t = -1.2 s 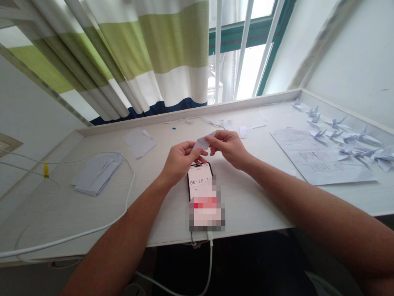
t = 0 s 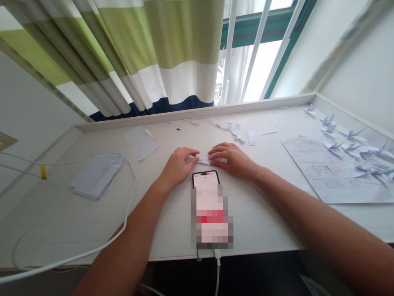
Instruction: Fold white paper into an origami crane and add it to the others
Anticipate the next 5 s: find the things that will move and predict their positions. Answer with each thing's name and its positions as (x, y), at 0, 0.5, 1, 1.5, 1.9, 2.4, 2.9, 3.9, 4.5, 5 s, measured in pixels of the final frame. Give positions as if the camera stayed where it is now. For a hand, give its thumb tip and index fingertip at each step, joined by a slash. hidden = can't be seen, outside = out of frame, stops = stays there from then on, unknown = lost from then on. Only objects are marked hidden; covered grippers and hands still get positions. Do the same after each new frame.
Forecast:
left hand: (197, 157)/(201, 155) (202, 162)/(205, 161) (205, 164)/(204, 166) (205, 163)/(204, 166) (205, 162)/(205, 166) (205, 160)/(205, 163) (205, 160)/(205, 159) stops

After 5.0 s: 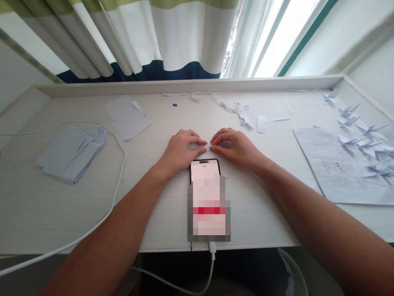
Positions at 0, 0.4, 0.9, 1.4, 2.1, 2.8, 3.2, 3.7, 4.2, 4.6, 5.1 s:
partly folded white paper crane: (208, 147) (208, 148) (209, 148) (209, 148) (210, 133) (209, 138) (210, 137) (210, 136) (210, 137) (210, 137) (215, 141)
left hand: (205, 148)/(208, 145) (205, 148)/(208, 145) (207, 149)/(208, 146) (206, 148)/(207, 145) (215, 139)/(202, 131) (216, 135)/(213, 138) (217, 132)/(214, 137) (218, 133)/(213, 140) (219, 134)/(213, 141) (222, 134)/(213, 142) (223, 139)/(214, 148)
right hand: (211, 146)/(212, 150) (212, 146)/(212, 150) (212, 146)/(213, 145) (216, 146)/(210, 143) (215, 136)/(215, 128) (213, 140)/(215, 144) (217, 140)/(213, 143) (216, 143)/(214, 148) (214, 145)/(214, 148) (213, 144)/(216, 149) (218, 135)/(218, 142)

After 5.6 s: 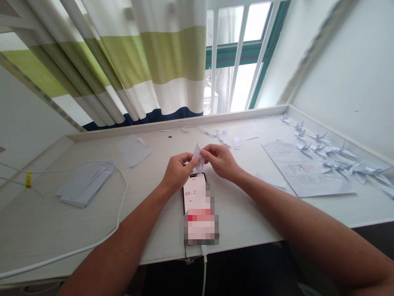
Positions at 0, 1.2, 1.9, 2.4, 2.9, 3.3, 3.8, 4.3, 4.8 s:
left hand: (202, 155)/(203, 161) (198, 153)/(198, 156) (198, 153)/(199, 159) (196, 151)/(196, 155) (193, 150)/(192, 151) (194, 152)/(188, 155) (196, 152)/(196, 156) (193, 152)/(192, 155) (189, 160)/(190, 157)
right hand: (199, 151)/(202, 158) (195, 156)/(198, 162) (194, 159)/(200, 164) (195, 156)/(198, 161) (202, 158)/(205, 162) (200, 152)/(202, 156) (199, 154)/(202, 158) (200, 159)/(196, 152) (203, 165)/(196, 165)

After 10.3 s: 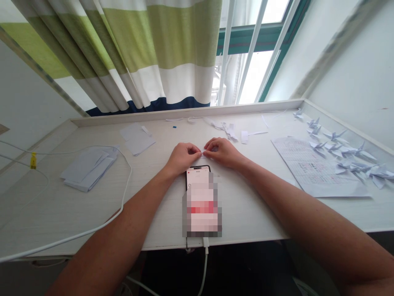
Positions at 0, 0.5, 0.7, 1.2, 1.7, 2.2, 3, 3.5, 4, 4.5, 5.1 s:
partly folded white paper crane: (203, 152) (203, 153) (203, 152) (203, 152) (201, 152) (204, 148) (203, 143) (203, 145) stops
left hand: (202, 153)/(201, 156) (202, 153)/(201, 155) (202, 153)/(201, 155) (201, 153)/(202, 150) (201, 154)/(200, 152) (204, 150)/(198, 150) (204, 142)/(202, 148) (205, 145)/(203, 149) (207, 149)/(202, 152) stops
right hand: (206, 152)/(207, 155) (206, 151)/(203, 153) (206, 151)/(204, 153) (206, 150)/(202, 152) (205, 152)/(202, 150) (206, 148)/(204, 143) (203, 143)/(207, 134) (203, 144)/(206, 135) (203, 147)/(206, 140) (202, 144)/(204, 148) (203, 141)/(204, 147)

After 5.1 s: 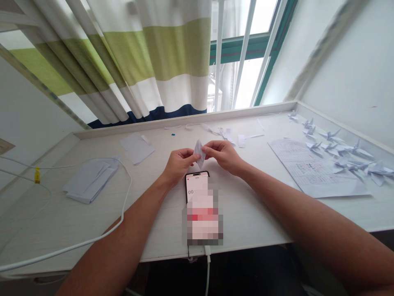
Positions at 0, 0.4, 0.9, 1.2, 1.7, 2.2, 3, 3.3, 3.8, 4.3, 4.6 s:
left hand: (205, 154)/(200, 157) (205, 153)/(202, 157) (204, 154)/(201, 157) (206, 155)/(202, 159) (201, 150)/(200, 153) (197, 148)/(197, 152) (204, 153)/(200, 157) (201, 153)/(200, 156) (200, 147)/(199, 153) (196, 147)/(196, 150) (196, 148)/(195, 149)

